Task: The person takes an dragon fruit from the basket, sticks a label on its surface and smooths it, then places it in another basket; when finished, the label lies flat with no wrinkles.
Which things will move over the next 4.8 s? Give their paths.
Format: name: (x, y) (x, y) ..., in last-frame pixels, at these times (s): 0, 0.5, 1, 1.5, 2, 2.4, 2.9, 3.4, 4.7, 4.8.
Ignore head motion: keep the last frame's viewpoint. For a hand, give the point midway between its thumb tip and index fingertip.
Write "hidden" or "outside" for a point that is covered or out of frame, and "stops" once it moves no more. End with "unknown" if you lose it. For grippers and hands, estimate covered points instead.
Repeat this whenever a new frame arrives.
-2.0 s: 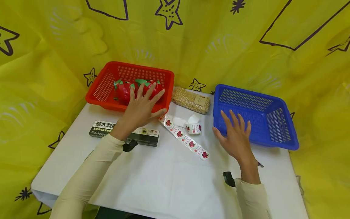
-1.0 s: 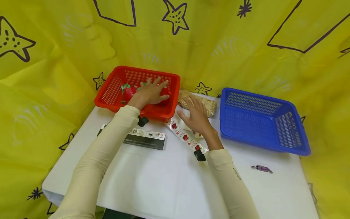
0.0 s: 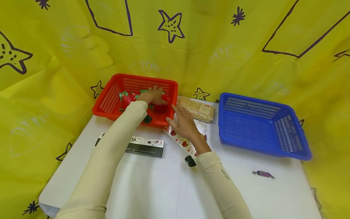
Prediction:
red dragon fruit with green tips: (157, 102) (157, 102) (159, 103) (158, 103) (158, 102) (157, 99) (157, 94) (164, 101) (182, 159) (183, 159)
left hand: (167, 96) (167, 95) (169, 97) (169, 101) (167, 102) (167, 98) (167, 93) (174, 102) (192, 164) (192, 165)
right hand: (172, 112) (172, 112) (172, 112) (172, 112) (172, 113) (173, 115) (174, 116) (182, 119) (202, 141) (205, 142)

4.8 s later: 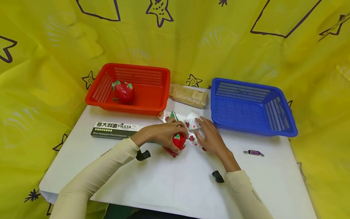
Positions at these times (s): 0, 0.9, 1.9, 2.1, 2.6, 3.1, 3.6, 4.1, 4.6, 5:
white dragon fruit sticker label: hidden (202, 143) (201, 144) (203, 139) (201, 133) (188, 134) (178, 142) stops
roll of labels with unrolled strip: (188, 127) (190, 126) (190, 126) (177, 117) stops
left hand: (186, 147) (190, 140) (184, 137) (184, 138) (183, 138) (181, 135) (176, 132) (181, 134) (181, 130) (181, 131)
right hand: (198, 126) (201, 143) (202, 145) (205, 140) (207, 130) (195, 129) (183, 136) (183, 133) (187, 134) (187, 135)

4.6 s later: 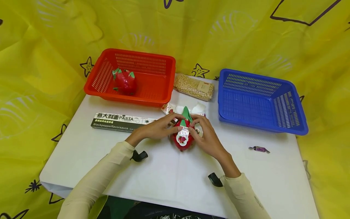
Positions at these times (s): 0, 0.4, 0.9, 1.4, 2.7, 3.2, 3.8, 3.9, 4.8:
left hand: (186, 125) (186, 125) (185, 127) (185, 129) (186, 124) (186, 126) (186, 127) (185, 124) (176, 114)
right hand: (192, 129) (192, 129) (190, 132) (188, 137) (189, 136) (189, 135) (188, 130) (187, 129) (179, 127)

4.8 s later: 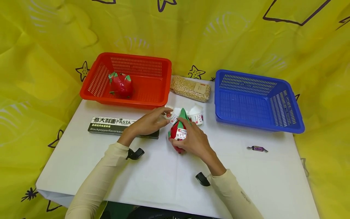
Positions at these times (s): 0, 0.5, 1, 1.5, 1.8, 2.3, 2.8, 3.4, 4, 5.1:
red dragon fruit with green tips: (180, 134) (189, 134) (216, 125) (244, 107) (243, 100) (233, 98) (231, 100) stops
white dragon fruit sticker label: (180, 135) (192, 136) (222, 127) (253, 108) (250, 99) (237, 96) (233, 100) stops
left hand: (173, 116) (176, 117) (193, 116) (218, 107) (223, 107) stops
right hand: (177, 129) (185, 129) (214, 120) (244, 100) (242, 93) (231, 91) (227, 97) stops

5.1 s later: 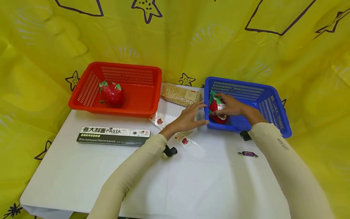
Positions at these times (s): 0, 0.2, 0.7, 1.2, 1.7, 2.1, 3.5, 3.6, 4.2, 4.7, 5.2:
red dragon fruit with green tips: (112, 94) (112, 94) (112, 94) (112, 94) (112, 94) (112, 94) (112, 95) (113, 95) (113, 95) (116, 91) (134, 87)
left hand: (210, 113) (205, 108) (175, 90) (154, 86) (139, 82) (131, 83) (122, 86) (123, 86) (122, 89) (129, 85) (146, 84)
right hand: (217, 103) (218, 102) (210, 95) (193, 97) (167, 101) (159, 100) (157, 100) (158, 100) (158, 100) (158, 101) (164, 103)

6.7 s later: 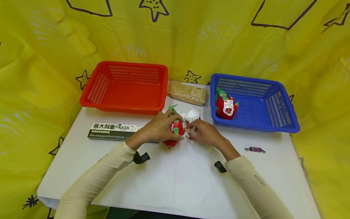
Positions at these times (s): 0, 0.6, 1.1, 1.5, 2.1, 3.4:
white dragon fruit sticker label: (189, 136) (189, 134) (189, 134) (193, 135) (197, 130) (175, 136)
right hand: (190, 132) (189, 133) (190, 134) (195, 136) (200, 127) (176, 136)

